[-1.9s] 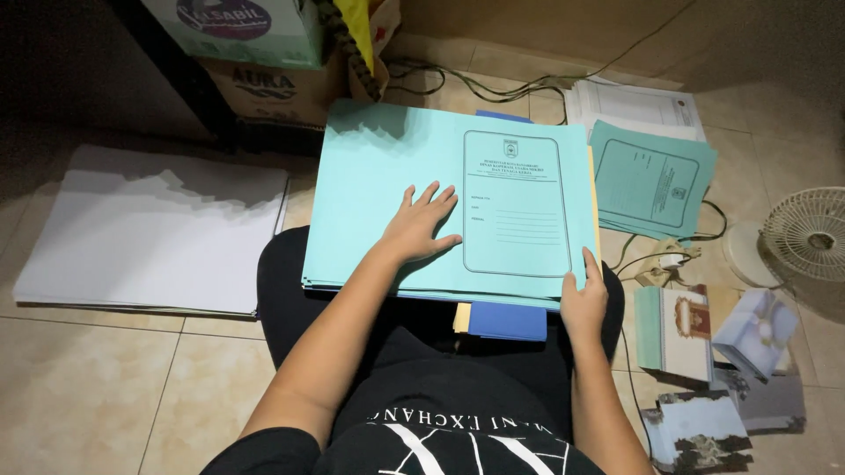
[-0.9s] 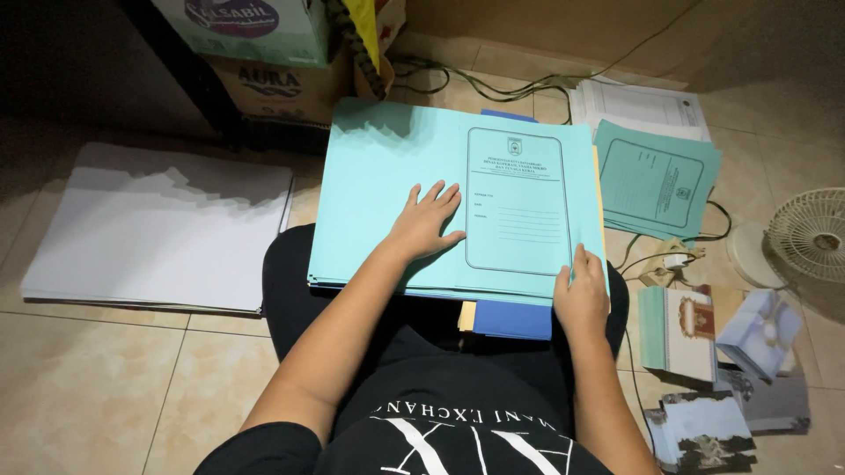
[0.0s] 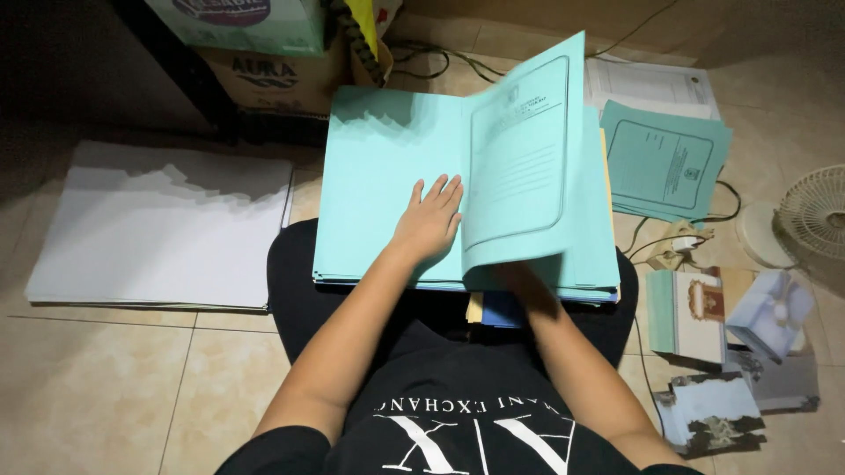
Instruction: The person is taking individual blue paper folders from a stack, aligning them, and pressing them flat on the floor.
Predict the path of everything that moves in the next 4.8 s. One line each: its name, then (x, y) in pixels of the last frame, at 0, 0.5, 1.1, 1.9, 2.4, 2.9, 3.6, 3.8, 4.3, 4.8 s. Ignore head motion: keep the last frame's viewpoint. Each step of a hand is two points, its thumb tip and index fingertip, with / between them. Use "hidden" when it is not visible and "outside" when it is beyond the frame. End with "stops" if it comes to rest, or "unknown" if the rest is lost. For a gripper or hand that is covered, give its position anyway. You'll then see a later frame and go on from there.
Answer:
light blue printed paper folder: (515, 178) (473, 194) (465, 198) (468, 195) (469, 196) (471, 201) (466, 199) (458, 197) (458, 202) (465, 202)
left hand: (460, 214)/(461, 189) (349, 157)/(359, 131) (441, 178)/(438, 156) (439, 171)/(437, 153) (437, 171)/(435, 153) (439, 175)/(438, 157) (465, 192)/(460, 164) (466, 194)/(464, 167) (463, 187)/(457, 161) (455, 183)/(453, 162)
right hand: (516, 228)/(521, 211) (454, 250)/(457, 215) (452, 189)/(457, 155) (450, 224)/(462, 189) (451, 143)/(464, 117) (455, 190)/(466, 160) (540, 228)/(571, 208) (534, 174)/(564, 157) (542, 171)/(566, 152) (543, 245)/(571, 218)

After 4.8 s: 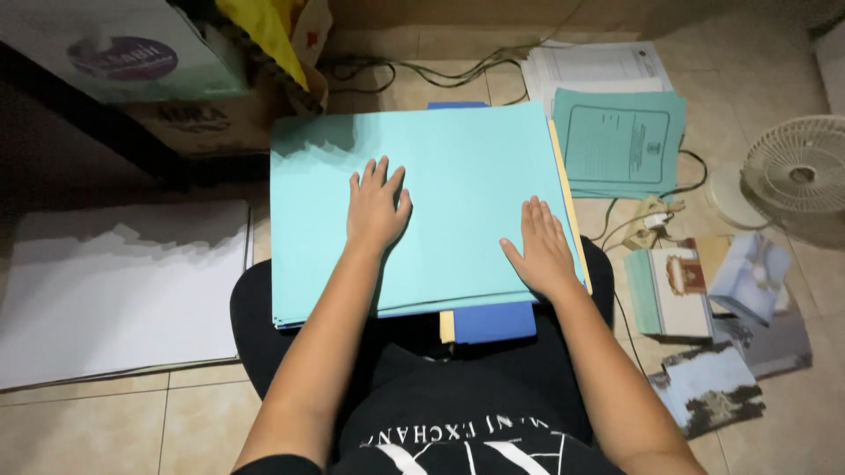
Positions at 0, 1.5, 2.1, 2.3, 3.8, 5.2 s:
left hand: (405, 192)/(401, 171) (386, 188)/(382, 166) stops
right hand: (504, 239)/(527, 206) (386, 159)/(400, 128) (493, 176)/(516, 151) (460, 216)/(476, 180) (409, 212)/(417, 173) (488, 156)/(511, 137)

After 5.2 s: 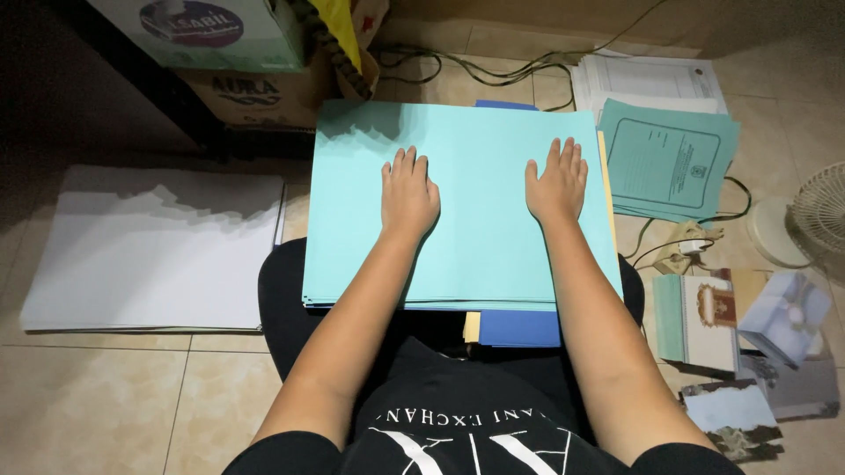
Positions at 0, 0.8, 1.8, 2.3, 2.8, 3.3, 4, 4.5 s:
right hand: (532, 161)/(558, 144) (496, 183)/(518, 154) (500, 137)/(517, 116) (531, 160)/(552, 142) (530, 160)/(549, 142) (530, 165)/(550, 147) (449, 212)/(443, 165) (495, 131)/(522, 111)

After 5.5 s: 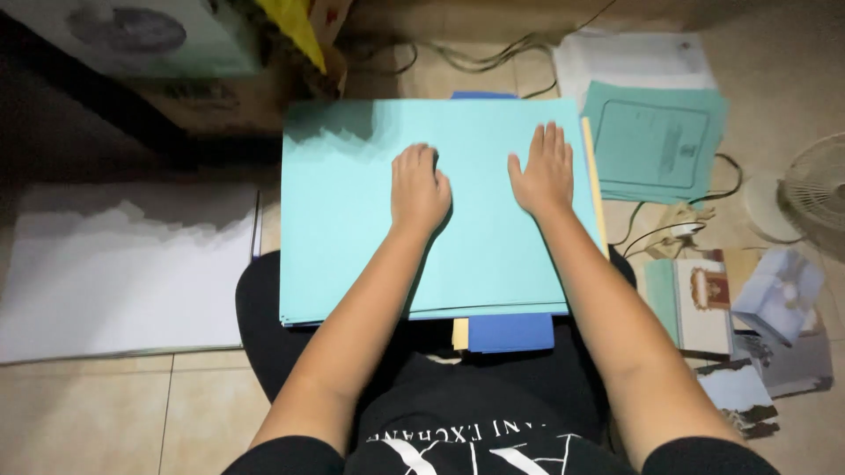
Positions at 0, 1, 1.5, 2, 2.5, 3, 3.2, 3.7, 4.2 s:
right hand: (511, 156)/(542, 130) (532, 171)/(561, 148) (440, 243)/(452, 197) (459, 163)/(475, 133) (523, 241)/(546, 211) (423, 249)/(427, 222) (428, 263)/(430, 234) (436, 230)/(439, 204) (516, 201)/(539, 176)

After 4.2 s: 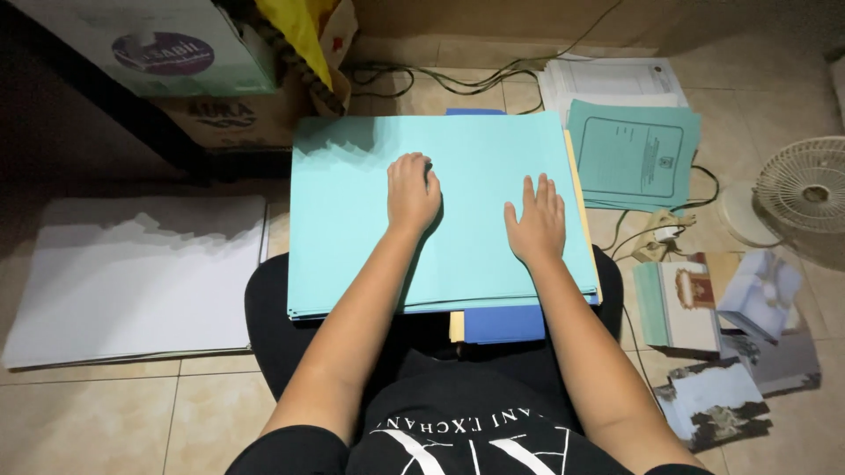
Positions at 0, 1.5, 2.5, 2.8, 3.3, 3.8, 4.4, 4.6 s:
light blue printed paper folder: (436, 210) (432, 208) (415, 231) (414, 231) (419, 231) (376, 208) stops
light blue printed paper folder: (632, 154) (632, 154) (632, 154) (640, 157) (664, 124) (512, 226) (498, 214) (519, 202)
left hand: (432, 173)/(429, 164) (447, 207)/(431, 176) (447, 184)/(428, 158) (447, 183)/(428, 156) (447, 187)/(430, 160) (423, 198)/(429, 173) (429, 202)/(434, 200) (429, 203)/(435, 193)
right hand: (509, 203)/(529, 181) (519, 233)/(539, 207) (577, 203)/(580, 199) (582, 206)/(587, 198) (676, 165)/(676, 149) (585, 302)/(567, 274) (565, 260)/(569, 227) (580, 256)/(586, 225)

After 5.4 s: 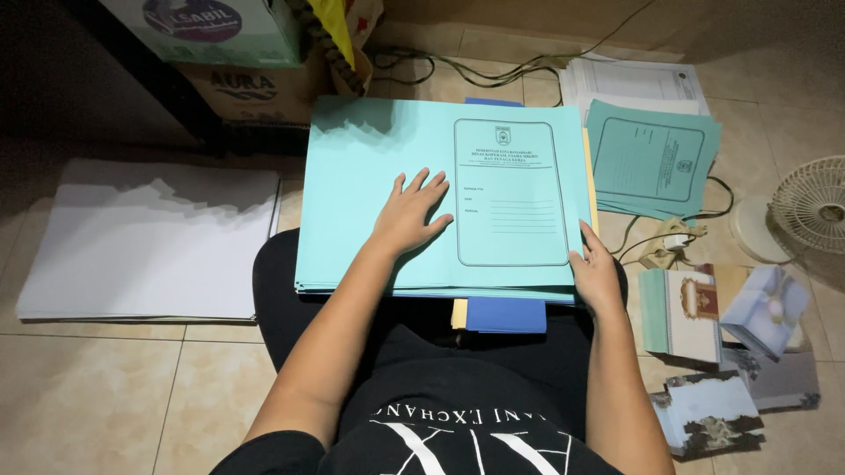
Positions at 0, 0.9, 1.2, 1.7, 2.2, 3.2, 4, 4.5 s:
light blue printed paper folder: (512, 194) (511, 196) (510, 195) (505, 196) (501, 180) (456, 195) (450, 200) (453, 190)
left hand: (451, 217)/(445, 184) (450, 219)/(445, 184) (450, 220)/(445, 185) (449, 220)/(445, 186) (444, 213)/(444, 187) (444, 177)/(440, 156) stops
right hand: (574, 257)/(583, 222) (571, 257)/(580, 224) (567, 259)/(580, 227) (556, 252)/(576, 225) (533, 221)/(523, 204) (434, 248)/(439, 217) (532, 237)/(562, 219) (518, 164)/(546, 145)

